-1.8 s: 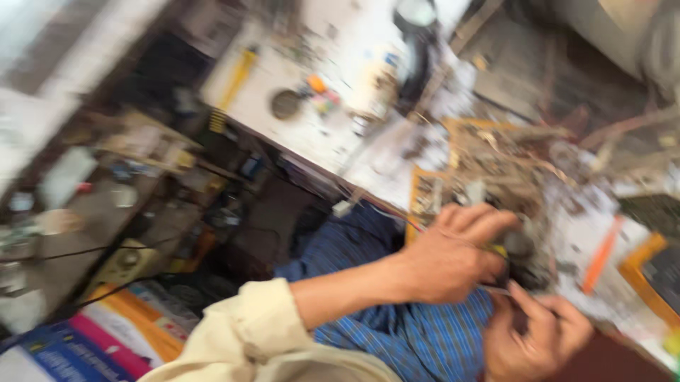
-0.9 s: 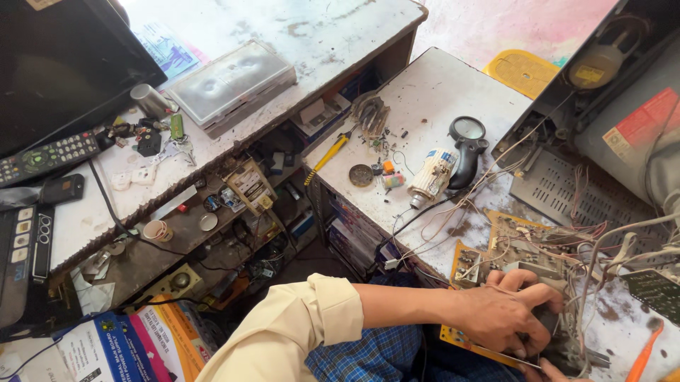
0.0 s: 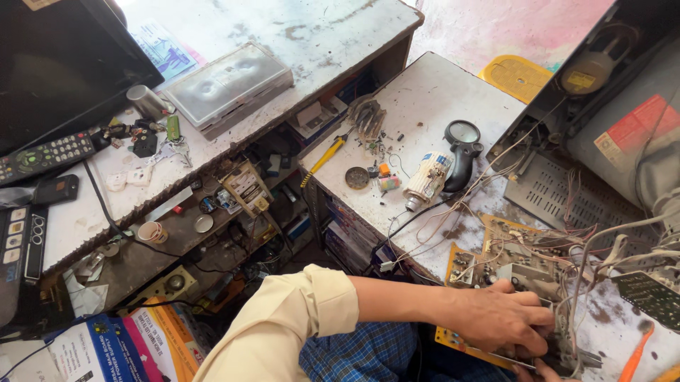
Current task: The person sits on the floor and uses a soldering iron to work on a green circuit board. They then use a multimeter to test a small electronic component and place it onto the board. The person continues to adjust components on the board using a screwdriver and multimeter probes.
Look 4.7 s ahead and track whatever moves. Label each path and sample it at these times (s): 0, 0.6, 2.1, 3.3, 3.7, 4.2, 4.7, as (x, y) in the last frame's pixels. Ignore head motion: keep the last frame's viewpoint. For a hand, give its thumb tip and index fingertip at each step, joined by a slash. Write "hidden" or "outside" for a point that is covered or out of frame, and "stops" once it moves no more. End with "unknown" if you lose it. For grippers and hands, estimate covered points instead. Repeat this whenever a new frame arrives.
left hand: (506, 358)/(529, 360) (504, 356)/(522, 357) (503, 356)/(510, 354) (508, 353)/(509, 352) (506, 358)/(515, 357) stops
right hand: (525, 331)/(534, 335) (528, 331)/(532, 338) (519, 335)/(508, 347) (523, 336)/(516, 348) (524, 338)/(520, 349) (521, 340)/(511, 348) (525, 346)/(516, 349)

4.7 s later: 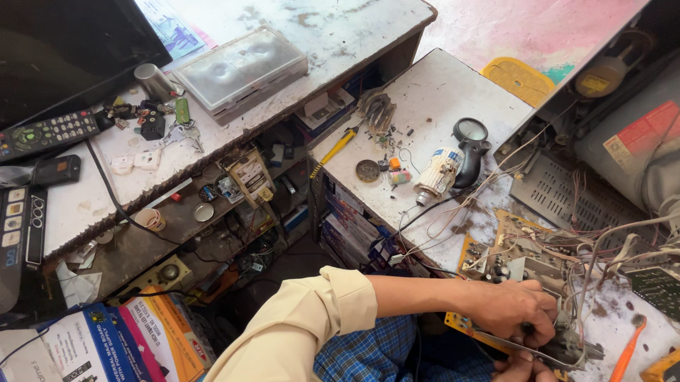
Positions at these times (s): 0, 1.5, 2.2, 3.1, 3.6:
yellow-brown circuit board: (518, 286) (510, 286) (523, 304) stops
left hand: (515, 347)/(529, 346) (513, 361)/(525, 351) (503, 352)/(517, 357) (510, 360)/(520, 363) (509, 360)/(520, 362)
right hand: (530, 339)/(520, 342) (507, 369)/(510, 363) outside outside outside

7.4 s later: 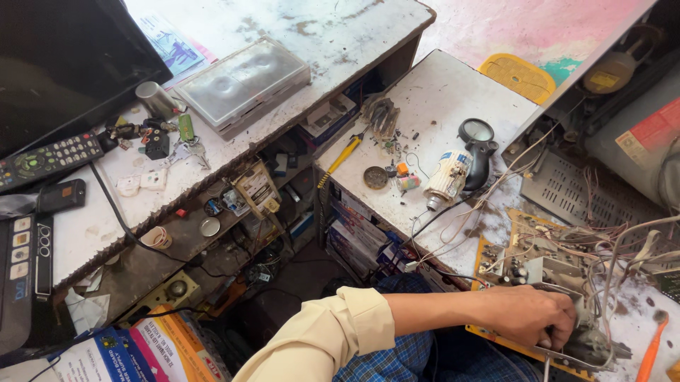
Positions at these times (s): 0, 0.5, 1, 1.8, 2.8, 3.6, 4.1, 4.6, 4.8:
yellow-brown circuit board: (542, 292) (543, 292) (536, 281) (537, 284) (561, 360) (543, 288) (533, 306) stops
small black electronic component: hidden hidden hidden hidden hidden hidden hidden (426, 329) outside
left hand: (548, 350)/(559, 348) (561, 364)/(562, 351) (543, 361)/(559, 352) (535, 352)/(556, 355) outside/(556, 341) (551, 377)/(577, 355) (457, 379)/(482, 362) (407, 346)/(416, 327) outside

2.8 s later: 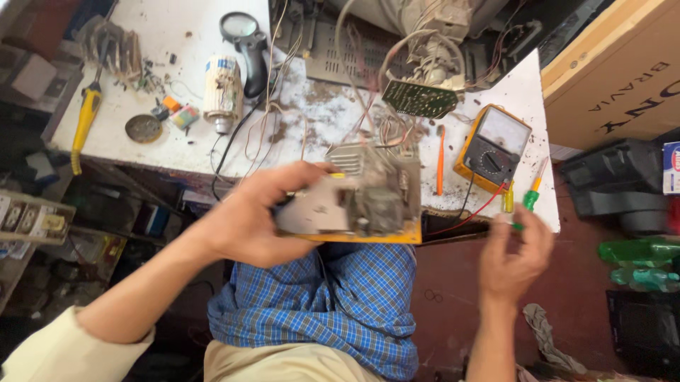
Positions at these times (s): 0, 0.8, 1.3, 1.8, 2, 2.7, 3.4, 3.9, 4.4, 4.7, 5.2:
yellow-brown circuit board: (356, 196) (345, 146) (344, 166) stops
small black electronic component: hidden hidden hidden (246, 239) (330, 273) (393, 269) (389, 268) (386, 267) (424, 271) (419, 263) (438, 259)
red multimeter probe: hidden hidden hidden hidden hidden hidden (467, 295) (502, 300) (439, 296) (553, 314) (461, 288)
black multimeter probe: hidden hidden hidden hidden hidden hidden hidden hidden (427, 284) (422, 278) (443, 268)
left hand: (311, 239)/(323, 185) (365, 213)/(374, 185) (304, 260)/(314, 234) (242, 263)/(241, 243) (319, 281)/(324, 268) (387, 273)/(389, 270) (361, 259)/(362, 259) (382, 265)/(385, 265) (419, 268)/(420, 264) (416, 261)/(417, 259) (432, 254)/(433, 253)
right hand: (501, 218)/(517, 206) (332, 191)/(333, 179) (168, 134)/(179, 132) (252, 244)/(250, 235) (336, 278)/(340, 259) (421, 262)/(417, 250) (475, 287)/(479, 284) (502, 302)/(490, 294) (441, 303)/(444, 276) (535, 307)/(529, 292) (443, 282)/(440, 276)

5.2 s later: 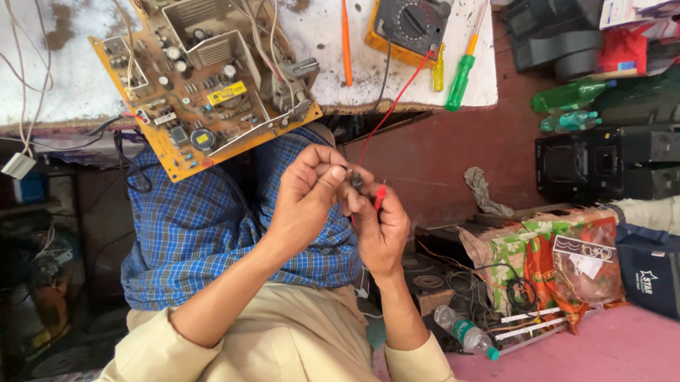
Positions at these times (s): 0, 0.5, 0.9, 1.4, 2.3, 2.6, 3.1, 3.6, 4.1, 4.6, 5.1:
red multimeter probe: (379, 198) (395, 180) (369, 183) (363, 178) (361, 176) (363, 177) (366, 179) (366, 181) (362, 177) (377, 203) (350, 184)
black multimeter probe: (356, 183) (353, 173) (354, 173) (355, 175) (354, 175) (356, 176) (359, 178) (359, 180) (353, 176) (384, 168) (406, 166)
right hand: (359, 197)/(356, 189) (389, 189)/(388, 169) (377, 190)/(377, 167) (370, 183)/(370, 165) (367, 182)/(367, 164) (371, 179)/(370, 164) (374, 183)/(374, 167) (373, 185)/(373, 169) (373, 182)/(372, 166) (383, 195)/(367, 202) (359, 190)/(364, 175)

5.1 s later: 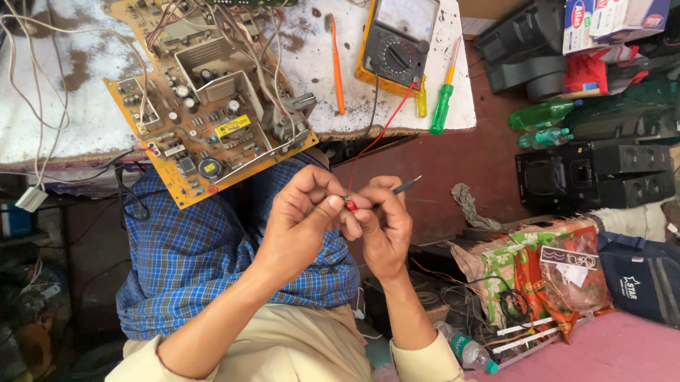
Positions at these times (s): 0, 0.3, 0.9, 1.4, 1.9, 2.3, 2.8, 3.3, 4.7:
red multimeter probe: (352, 206) (342, 197) (344, 196) (352, 187) (346, 197) (345, 200) (343, 205) (351, 204) (343, 203)
black multimeter probe: (403, 188) (403, 193) (353, 202) (352, 203) (349, 201) (347, 205) (350, 209) (365, 211) (351, 209)
right hand: (360, 211)/(364, 197) (394, 198)/(423, 173) (360, 209)/(363, 189) (362, 210)/(364, 189) (357, 208)/(357, 187) (356, 211)/(357, 189) (358, 215)/(360, 196) (368, 215)/(363, 194) (359, 215)/(361, 200)

